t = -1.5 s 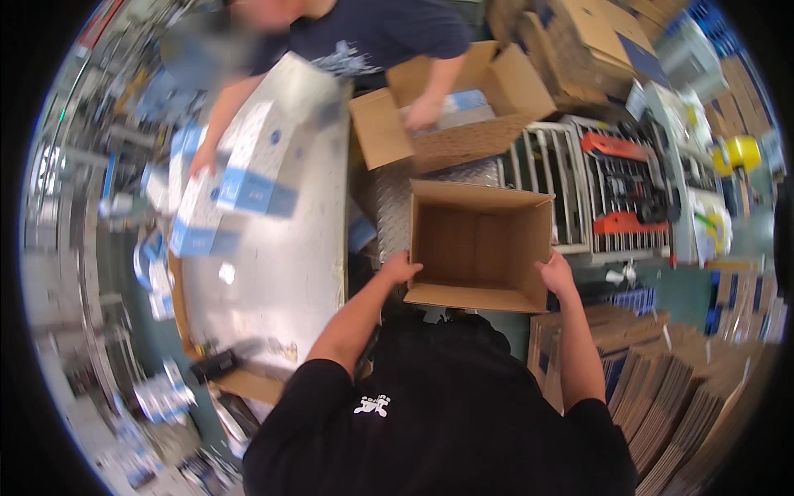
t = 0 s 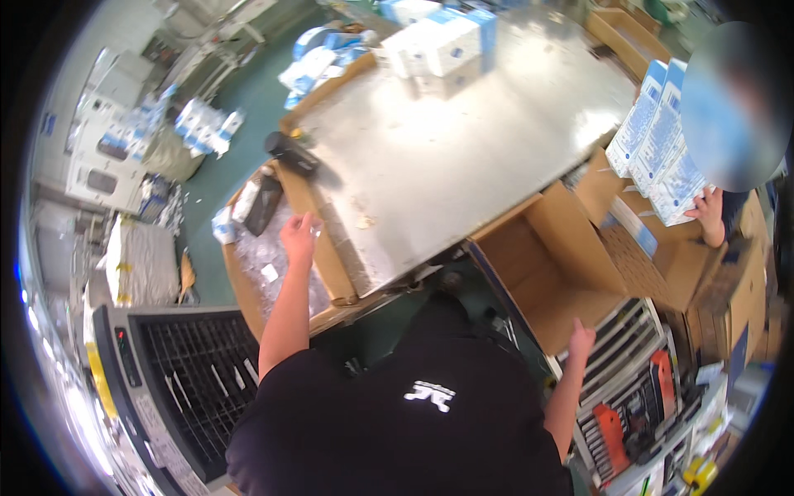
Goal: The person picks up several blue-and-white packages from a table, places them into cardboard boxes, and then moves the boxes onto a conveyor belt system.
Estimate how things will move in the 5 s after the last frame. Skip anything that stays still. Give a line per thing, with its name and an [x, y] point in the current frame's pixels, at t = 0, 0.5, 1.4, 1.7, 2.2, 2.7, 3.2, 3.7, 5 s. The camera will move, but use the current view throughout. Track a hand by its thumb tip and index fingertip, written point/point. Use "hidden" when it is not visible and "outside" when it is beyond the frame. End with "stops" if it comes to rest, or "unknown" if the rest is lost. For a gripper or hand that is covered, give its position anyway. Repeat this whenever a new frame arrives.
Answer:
cardboard box: [546, 267] [543, 271] [564, 255] stops
blue-and-white package: [454, 43] [454, 43] [479, 89] [497, 97] [641, 284] [635, 375] [541, 292] [547, 272] hidden
blue-and-white package: [419, 40] [419, 40] [430, 46] [441, 70] [557, 156] [505, 293] [523, 287] stops
blue-and-white package: hidden hidden outside outside outside outside outside [485, 87] [547, 258]
small clear plastic bag: [313, 228] hidden hidden hidden hidden hidden hidden hidden [554, 263]
left hand: [311, 215]/[314, 217] [452, 137]/[451, 108] [418, 63]/[413, 37] [423, 85]/[428, 73] [524, 115]/[544, 143] [471, 274]/[490, 281] [505, 179]/[527, 169] [484, 83]/[501, 66] [544, 213]/[556, 208]
right hand: [576, 319]/[577, 317] [571, 330]/[594, 321] [463, 150]/[492, 118] [508, 144]/[534, 134] [602, 311]/[625, 295] [619, 388]/[642, 381] [533, 294]/[538, 276] [544, 278]/[553, 260] [552, 289]/[568, 272]

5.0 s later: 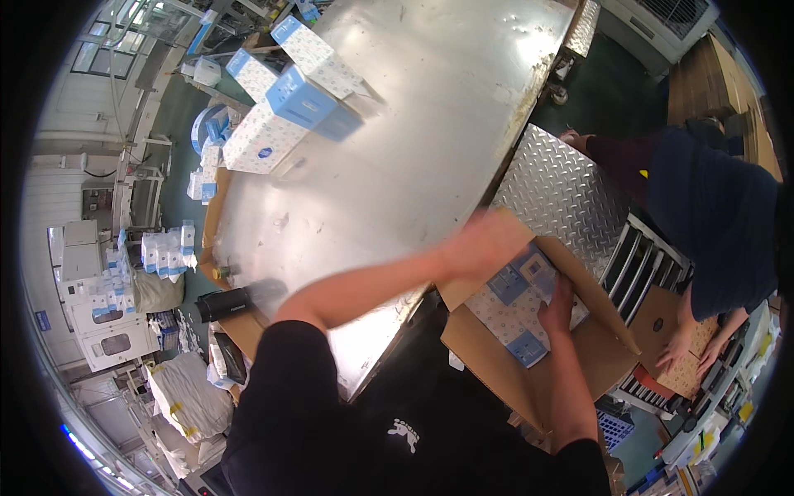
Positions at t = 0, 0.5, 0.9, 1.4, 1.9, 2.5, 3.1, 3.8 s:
cardboard box: [540, 325] [540, 325] [540, 325] [540, 325] [540, 325] [540, 325] [529, 340] [548, 327]
blue-and-white package: [279, 122] [279, 122] [279, 122] [287, 178] [339, 191] [436, 154] [533, 394] [515, 346]
blue-and-white package: [314, 55] [295, 45] [357, 111] [387, 130] [382, 171] [656, 385] [605, 390] [585, 347]
blue-and-white package: [252, 74] [252, 74] [254, 73] [403, 163] [386, 182] [589, 218] hidden hidden
left hand: [494, 248]/[509, 235] [367, 67]/[352, 54] [312, 68]/[302, 65] [314, 177]/[284, 151] [340, 202]/[345, 187] [371, 262]/[381, 176] [519, 337]/[568, 309] [566, 335]/[591, 305]
right hand: [544, 301]/[557, 276] [509, 290]/[512, 270] [400, 157]/[424, 104] [441, 180]/[456, 122] [425, 177]/[451, 161] [513, 334]/[543, 291] [494, 436]/[504, 432] [530, 382]/[546, 369]

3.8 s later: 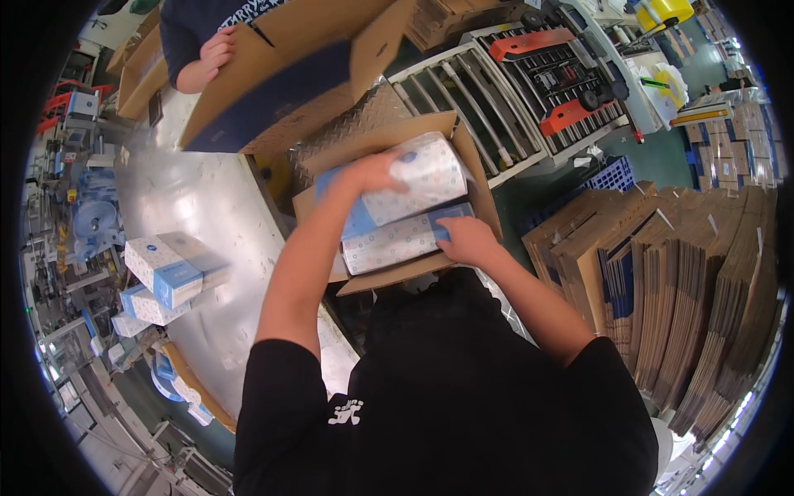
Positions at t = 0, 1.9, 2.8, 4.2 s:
cardboard box: [397, 205] [505, 103] [616, 74] hidden
left hand: [408, 192]/[405, 157] [432, 148]/[401, 146] [431, 258]/[431, 255] [472, 287]/[456, 231]
right hand: [443, 243]/[444, 223] [469, 106]/[482, 85] [633, 190]/[637, 181] outside

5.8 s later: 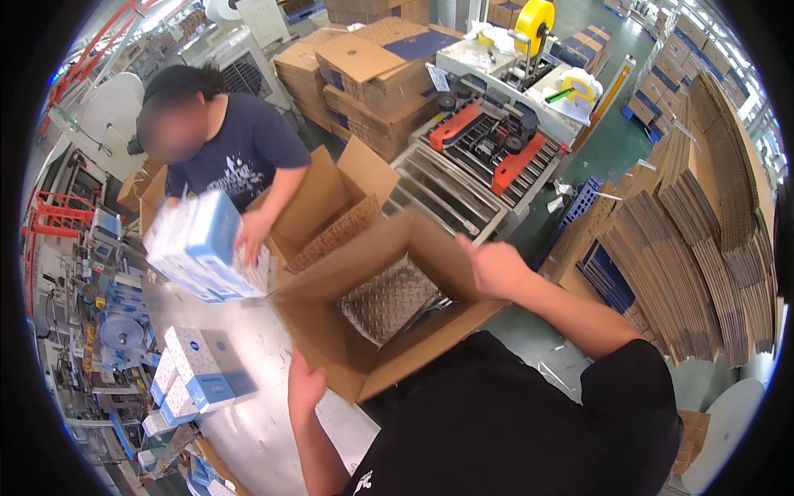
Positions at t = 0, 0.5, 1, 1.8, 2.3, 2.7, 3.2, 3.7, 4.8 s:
cardboard box: [385, 301] [436, 295] [371, 324] [404, 279] [410, 280] [381, 311] [376, 293] [370, 290] [380, 297]
left hand: [332, 357]/[311, 322] [398, 297]/[376, 260] [287, 351]/[281, 347] [351, 308]/[323, 284] [384, 337]/[365, 314] [333, 494]/outside [434, 474]/[429, 475] [443, 482]/[441, 484] [249, 432]/[227, 435]
right hand: [476, 273]/[461, 245] [485, 327]/[472, 303] [446, 288]/[443, 294] [467, 245]/[473, 220] [459, 251]/[461, 245] [417, 276]/[421, 271] [404, 256]/[405, 248] [404, 254]/[402, 250] [413, 242]/[407, 215]

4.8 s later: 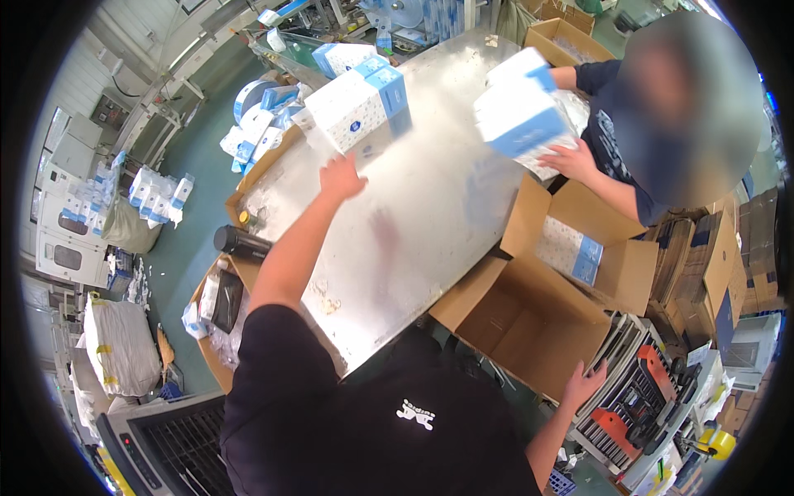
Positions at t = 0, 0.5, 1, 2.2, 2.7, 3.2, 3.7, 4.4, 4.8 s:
blue-and-white package: [360, 109] [367, 110] [430, 139] [610, 337] [648, 409] [522, 308] [527, 299] stops
blue-and-white package: [341, 84] [341, 84] [358, 98] [460, 261] [496, 348] [496, 335] stops
blue-and-white package: hidden hidden hidden hidden hidden [405, 98] [390, 94] [557, 285] [575, 327]
left hand: [361, 182]/[349, 154] [334, 131]/[327, 105] [351, 109]/[346, 83] [435, 272]/[452, 243] [458, 335]/[465, 329] [488, 295]/[498, 288] [388, 123]/[362, 107] [485, 317]/[493, 262] [481, 353]/[497, 323]
right hand: [582, 365]/[606, 358] [564, 327]/[580, 312] [459, 186]/[482, 164] [573, 349]/[602, 321] [579, 414]/[602, 392] [521, 349]/[521, 329] [514, 348]/[516, 336] [530, 334]/[558, 301] [545, 368]/[573, 346]

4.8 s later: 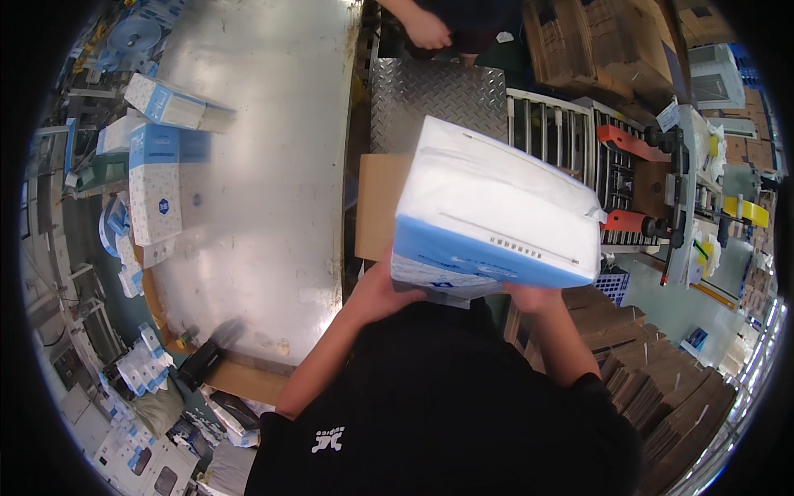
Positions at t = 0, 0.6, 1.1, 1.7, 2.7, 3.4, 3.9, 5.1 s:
cardboard box: [385, 208] [501, 213] [461, 226] [447, 225] [447, 225] [447, 225] [447, 225] [441, 265]
blue-and-white package: [496, 211] [485, 191] [462, 187] [437, 193] [357, 226] [357, 226] [357, 226] hidden
blue-and-white package: [155, 180] [155, 180] [155, 180] [155, 180] [160, 209] [174, 215] [201, 207] [479, 336]
blue-and-white package: [167, 102] [167, 102] [167, 102] [167, 102] [248, 94] [261, 103] [299, 120] [430, 206]
blue-and-white package: [118, 134] [118, 134] [118, 134] [118, 134] [118, 134] [143, 177] [181, 200] [545, 357]
left hand: [418, 299]/[411, 253] [436, 292]/[445, 264] [382, 262]/[385, 248] [274, 177]/[275, 149] [187, 199]/[165, 188] [211, 226]/[197, 203] [196, 211]/[205, 197] [436, 268]/[483, 217]
right hand: [494, 276]/[511, 229] [514, 205]/[526, 183] [492, 203]/[501, 178] [441, 202]/[434, 186] [190, 134]/[176, 101] [207, 152]/[192, 141] [245, 128]/[265, 135] [484, 341]/[487, 333]

